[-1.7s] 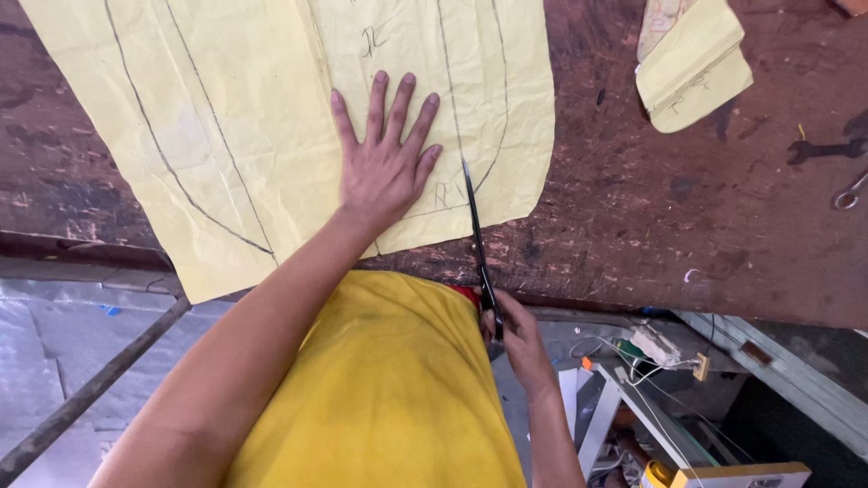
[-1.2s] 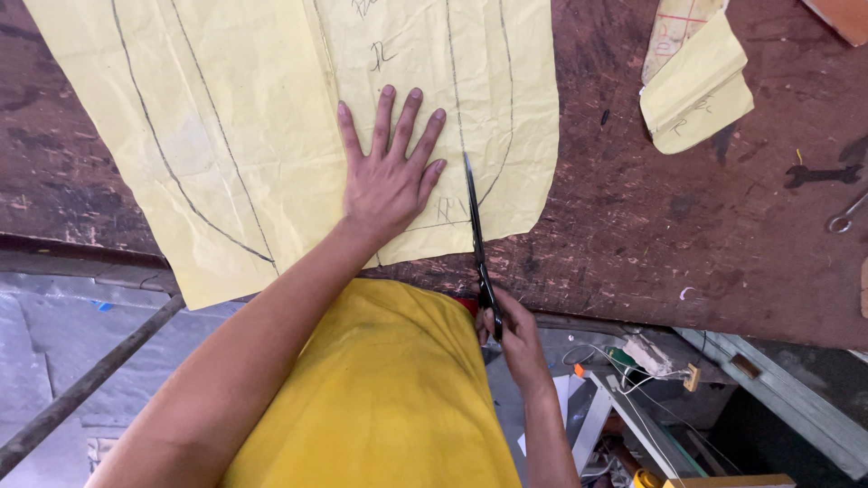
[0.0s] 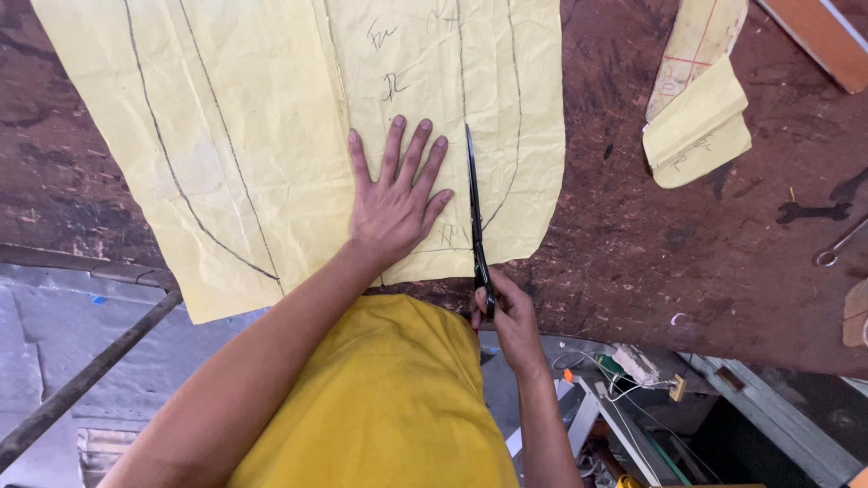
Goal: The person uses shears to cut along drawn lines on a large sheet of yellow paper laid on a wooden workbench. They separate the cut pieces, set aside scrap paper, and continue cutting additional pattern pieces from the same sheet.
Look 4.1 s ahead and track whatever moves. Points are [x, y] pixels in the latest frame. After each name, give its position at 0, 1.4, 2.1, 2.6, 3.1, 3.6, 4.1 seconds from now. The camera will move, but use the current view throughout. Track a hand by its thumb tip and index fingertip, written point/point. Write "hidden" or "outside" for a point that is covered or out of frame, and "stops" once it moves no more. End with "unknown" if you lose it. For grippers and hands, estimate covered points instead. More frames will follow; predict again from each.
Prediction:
black tailor's shears: [477, 236] [464, 159] [461, 103] [457, 53] [459, 32] outside outside
right hand: [476, 293]/[470, 273] [468, 241]/[461, 224] [465, 202]/[458, 191] [465, 170]/[455, 160] [463, 154]/[453, 146] [465, 126]/[452, 118] [459, 105]/[447, 101]

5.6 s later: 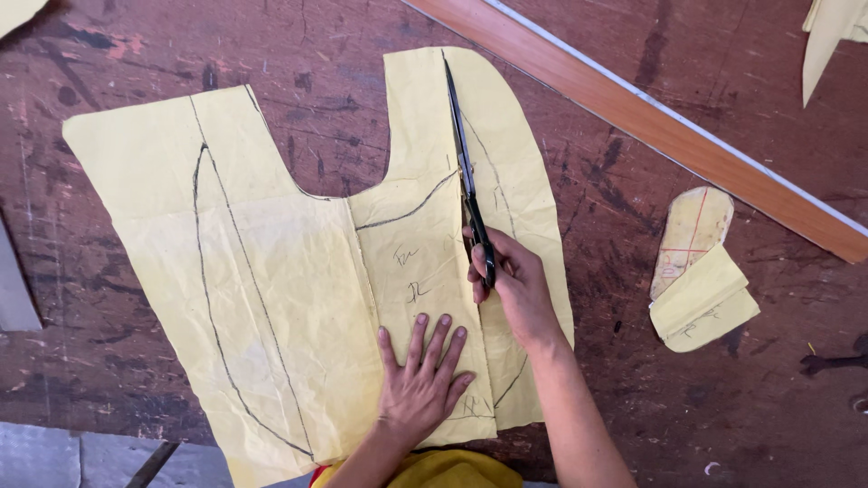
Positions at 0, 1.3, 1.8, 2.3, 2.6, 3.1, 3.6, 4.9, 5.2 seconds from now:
black tailor's shears: [468, 183] [750, 376] [792, 334] stops
curved yellow paper strip: [522, 224] [522, 224] [514, 213] [550, 220] [559, 220] [574, 246] stops
small black marking crayon: [617, 327] [617, 327] [626, 304] [636, 280] [610, 283] [563, 287] [553, 273] [557, 296] [557, 302]
left hand: [472, 378]/[461, 328] [504, 383]/[496, 335] [596, 402]/[603, 363] [576, 396]/[605, 367] [545, 301]/[546, 242] [535, 312]/[544, 229] [530, 310]/[545, 230] [527, 320]/[543, 231] [528, 321]/[542, 233]
right hand: [476, 248]/[463, 232] [709, 402]/[716, 392] [711, 354]/[735, 334] [629, 285]/[637, 272] [630, 289]/[639, 285] [565, 289]/[562, 278] [552, 272]/[550, 265] [557, 304]/[557, 294] [557, 306]/[558, 297]

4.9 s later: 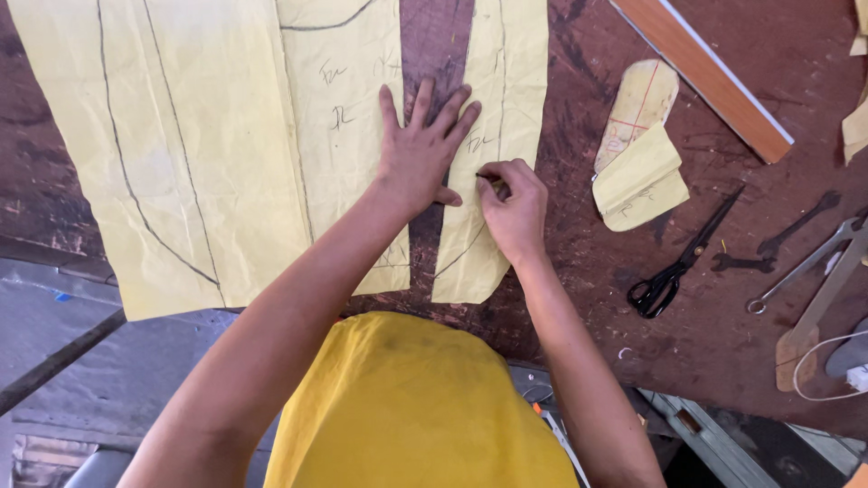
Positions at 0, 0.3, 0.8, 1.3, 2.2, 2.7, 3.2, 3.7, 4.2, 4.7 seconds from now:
curved yellow paper strip: [502, 115] [502, 115] [502, 115] [502, 115] [502, 115] [508, 140] [525, 161] stops
small black marking crayon: [481, 174] [480, 179] [480, 174] [475, 179] [535, 225] [534, 248] [504, 245] [505, 244] [502, 252] [506, 269]
left hand: [451, 207]/[475, 101] [452, 210]/[474, 104] [453, 211]/[476, 104] [454, 209]/[477, 102] [459, 215]/[480, 113] [477, 230]/[487, 172] [471, 252]/[512, 160] [466, 257]/[510, 165] [465, 255]/[507, 163] [474, 257]/[514, 177]
right hand: [481, 184]/[482, 172] [480, 184]/[482, 174] [481, 181]/[481, 166] [474, 185]/[473, 177] [534, 233]/[538, 218] [533, 257]/[534, 248] [503, 242]/[506, 234] [504, 247]/[507, 241] [504, 250]/[504, 247] [505, 269]/[505, 265]

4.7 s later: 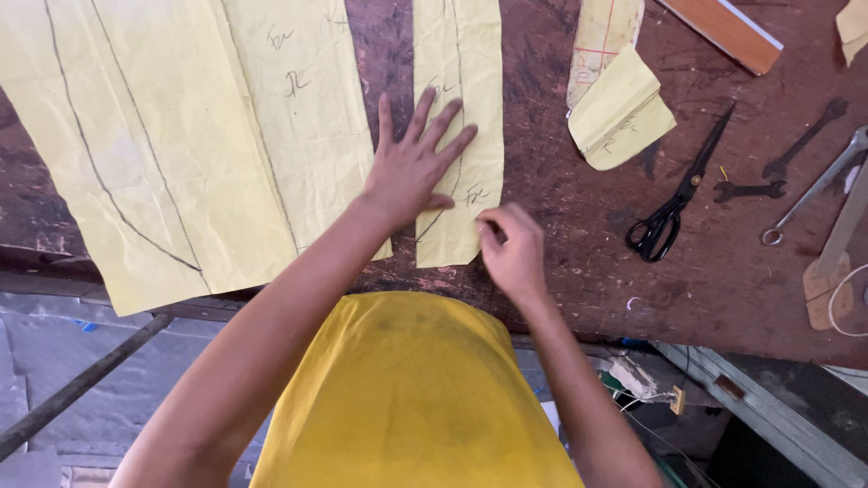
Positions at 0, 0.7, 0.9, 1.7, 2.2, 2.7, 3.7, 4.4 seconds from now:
black tailor's shears: [690, 183] [690, 183] [690, 183] [690, 183] [690, 183] [690, 183] [690, 183] [661, 211]
curved yellow paper strip: [458, 76] [458, 76] [458, 76] [493, 85] [502, 71] [507, 54] [510, 81] [489, 73]
small black marking crayon: [479, 220] [464, 218] [481, 225] [617, 216] [593, 231] [569, 245] [715, 138] [715, 138]
left hand: [450, 215]/[477, 124] [434, 249]/[472, 168] [435, 248]/[474, 166] [477, 238]/[472, 169] [475, 178]/[466, 139] [490, 183]/[504, 157] [501, 172]/[492, 131] [508, 188]/[511, 134]
right hand: [480, 222]/[480, 217] [467, 227]/[467, 221] [484, 228]/[482, 224] [630, 227]/[639, 218] [665, 222]/[688, 211] [594, 247]/[597, 236] [717, 207]/[753, 189] [643, 261]/[631, 249]

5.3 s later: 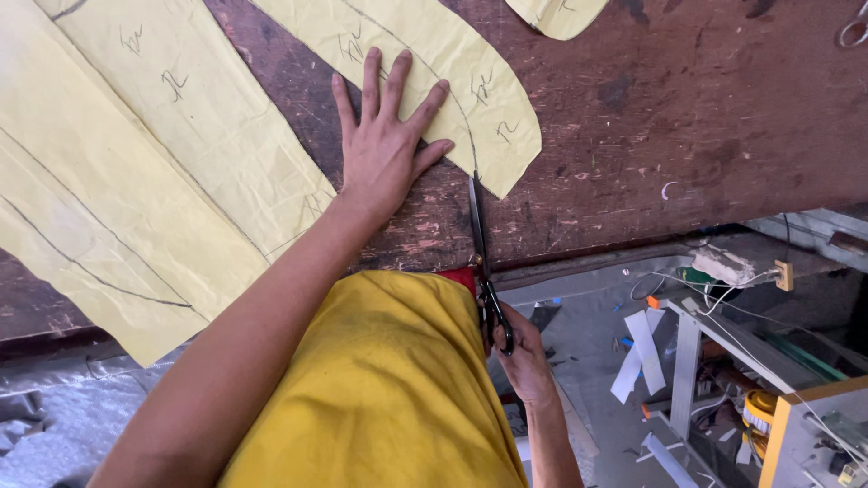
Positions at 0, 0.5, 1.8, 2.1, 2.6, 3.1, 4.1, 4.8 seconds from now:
black tailor's shears: [481, 260] [483, 254] [494, 231] [493, 224] [499, 210] [509, 196] [511, 162] [506, 142]
curved yellow paper strip: [400, 47] [401, 53] [388, 53] [383, 49] [378, 48] [388, 54] [394, 51] [410, 42]
left hand: [452, 148]/[440, 85] [451, 149]/[439, 87] [448, 154]/[435, 88] [447, 156]/[435, 91] [448, 162]/[430, 86] [451, 163]/[414, 96] [459, 167]/[409, 97] [425, 113]/[348, 34]
right hand: [493, 324]/[478, 306] [494, 321]/[478, 298] [512, 294]/[500, 274] [515, 290]/[505, 268] [524, 277]/[513, 256] [544, 258]/[532, 237] [554, 221]/[542, 197] [553, 206]/[540, 191]

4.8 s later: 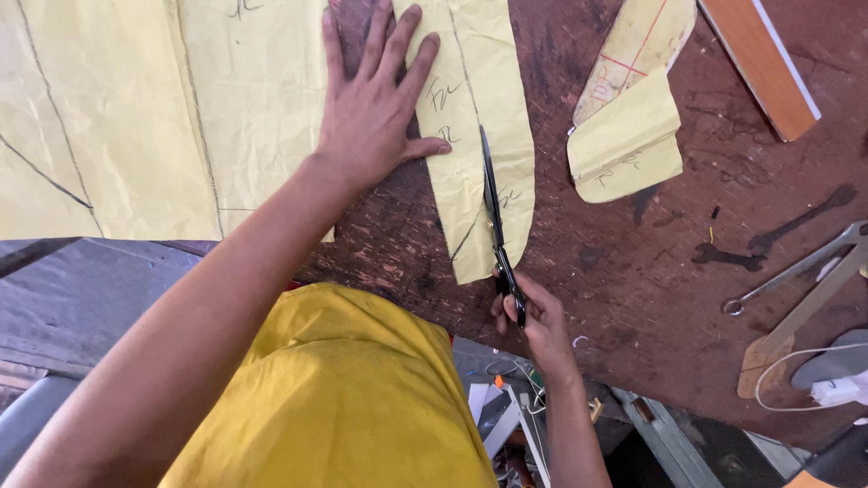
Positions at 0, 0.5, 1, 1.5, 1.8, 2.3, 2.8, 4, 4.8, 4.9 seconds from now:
black tailor's shears: [496, 226] [492, 214] [493, 197] [491, 185] [493, 175] [487, 163] [488, 128] [485, 72] [483, 51] [483, 46]
left hand: [448, 155]/[430, 39] [448, 158]/[433, 42] [445, 159]/[432, 42] [444, 161]/[431, 42] [454, 140]/[436, 26] [433, 103]/outside [434, 101]/outside [433, 99]/outside [425, 98]/outside [426, 96]/outside
right hand: [501, 302]/[494, 279] [498, 290]/[493, 266] [502, 275]/[495, 250] [503, 259]/[496, 235] [503, 253]/[496, 229] [497, 239]/[491, 216] [500, 216]/[494, 193] [506, 164]/[499, 143] [509, 137]/[502, 118] [509, 134]/[503, 114]

